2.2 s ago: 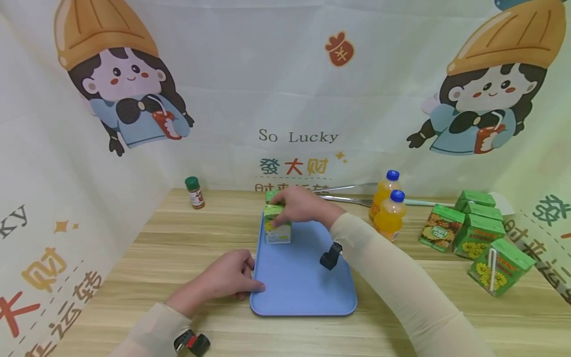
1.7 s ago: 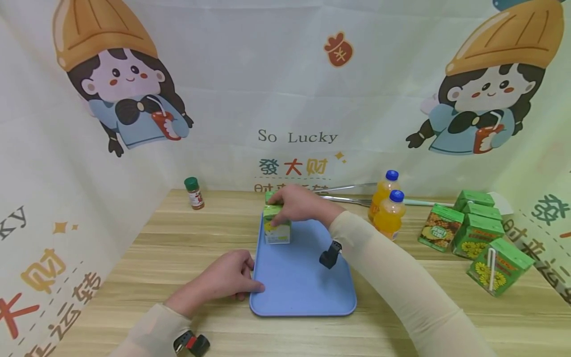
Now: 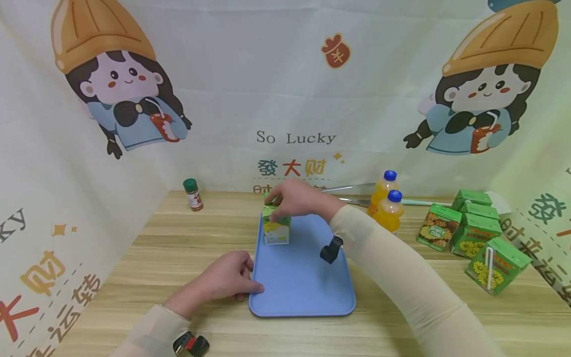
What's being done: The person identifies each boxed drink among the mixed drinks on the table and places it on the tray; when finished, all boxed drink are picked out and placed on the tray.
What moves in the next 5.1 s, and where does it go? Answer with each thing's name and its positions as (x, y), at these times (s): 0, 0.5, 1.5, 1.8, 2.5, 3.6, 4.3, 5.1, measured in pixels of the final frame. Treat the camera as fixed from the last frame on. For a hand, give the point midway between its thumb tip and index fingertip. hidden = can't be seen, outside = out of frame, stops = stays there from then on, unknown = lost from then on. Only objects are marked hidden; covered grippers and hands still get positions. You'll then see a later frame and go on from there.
right hand: (262, 209) (262, 205) (263, 204) (281, 206) (328, 205) (375, 204) (392, 205) (402, 211)

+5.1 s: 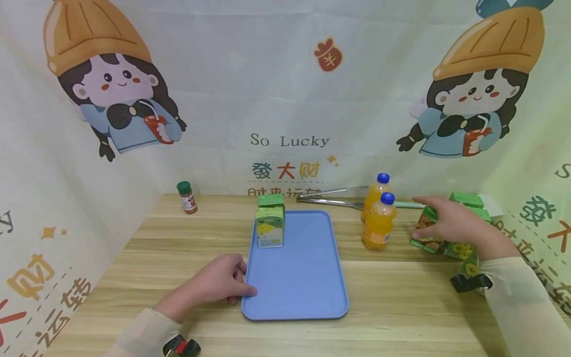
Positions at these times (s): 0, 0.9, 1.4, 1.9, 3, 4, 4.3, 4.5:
right hand: (396, 213) (404, 214) (408, 213) (412, 215) (408, 215) (401, 215) stops

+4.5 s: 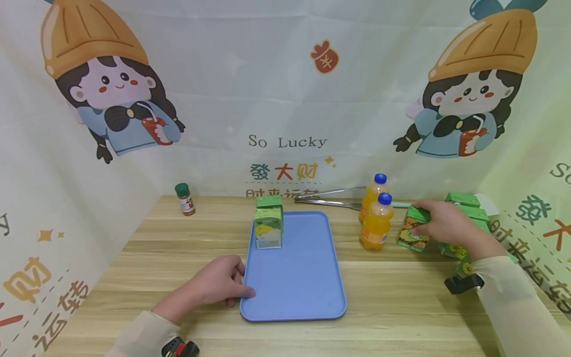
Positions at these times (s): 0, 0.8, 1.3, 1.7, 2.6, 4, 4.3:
green drink carton with brown picture: (415, 229) (412, 230) (410, 230) (409, 231) (412, 228) (398, 231) (383, 235)
right hand: (395, 215) (392, 214) (390, 218) (388, 220) (392, 212) (376, 217) (361, 219)

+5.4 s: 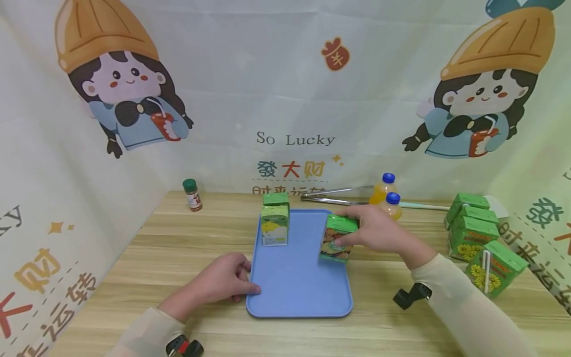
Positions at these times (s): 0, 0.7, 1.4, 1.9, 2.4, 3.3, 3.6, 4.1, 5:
green drink carton with brown picture: (339, 239) (311, 242) (288, 245) (279, 245) (274, 245) stops
right hand: (323, 227) (297, 231) (276, 236) (267, 235) (262, 234) (261, 233) (262, 232) (265, 228) (285, 229)

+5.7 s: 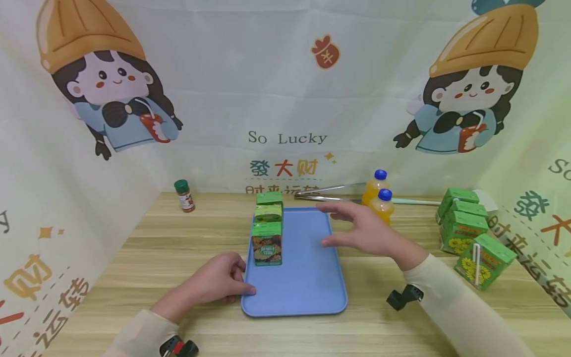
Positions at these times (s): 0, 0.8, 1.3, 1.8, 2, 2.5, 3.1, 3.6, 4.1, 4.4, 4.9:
right hand: (311, 221) (351, 216) (372, 211) (392, 203) (399, 202) (415, 207) (433, 217) (445, 221) (455, 224) (460, 228) (461, 231)

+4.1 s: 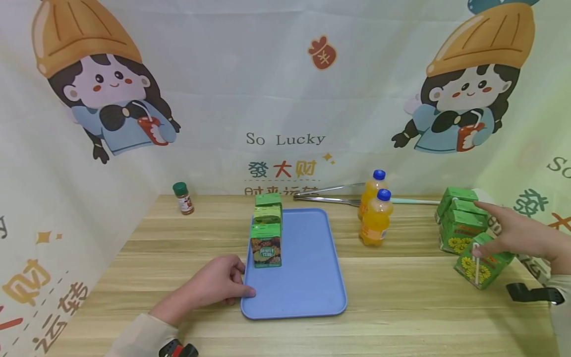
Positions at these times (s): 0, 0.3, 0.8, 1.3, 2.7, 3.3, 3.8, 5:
green chrysanthemum tea carton with straw: (484, 262) (483, 261) (483, 262) (483, 261) (482, 259) (474, 256) (472, 256) (463, 254)
right hand: (454, 223) (459, 227) (461, 230) (460, 231) (453, 234) (447, 237) (447, 239) (436, 237)

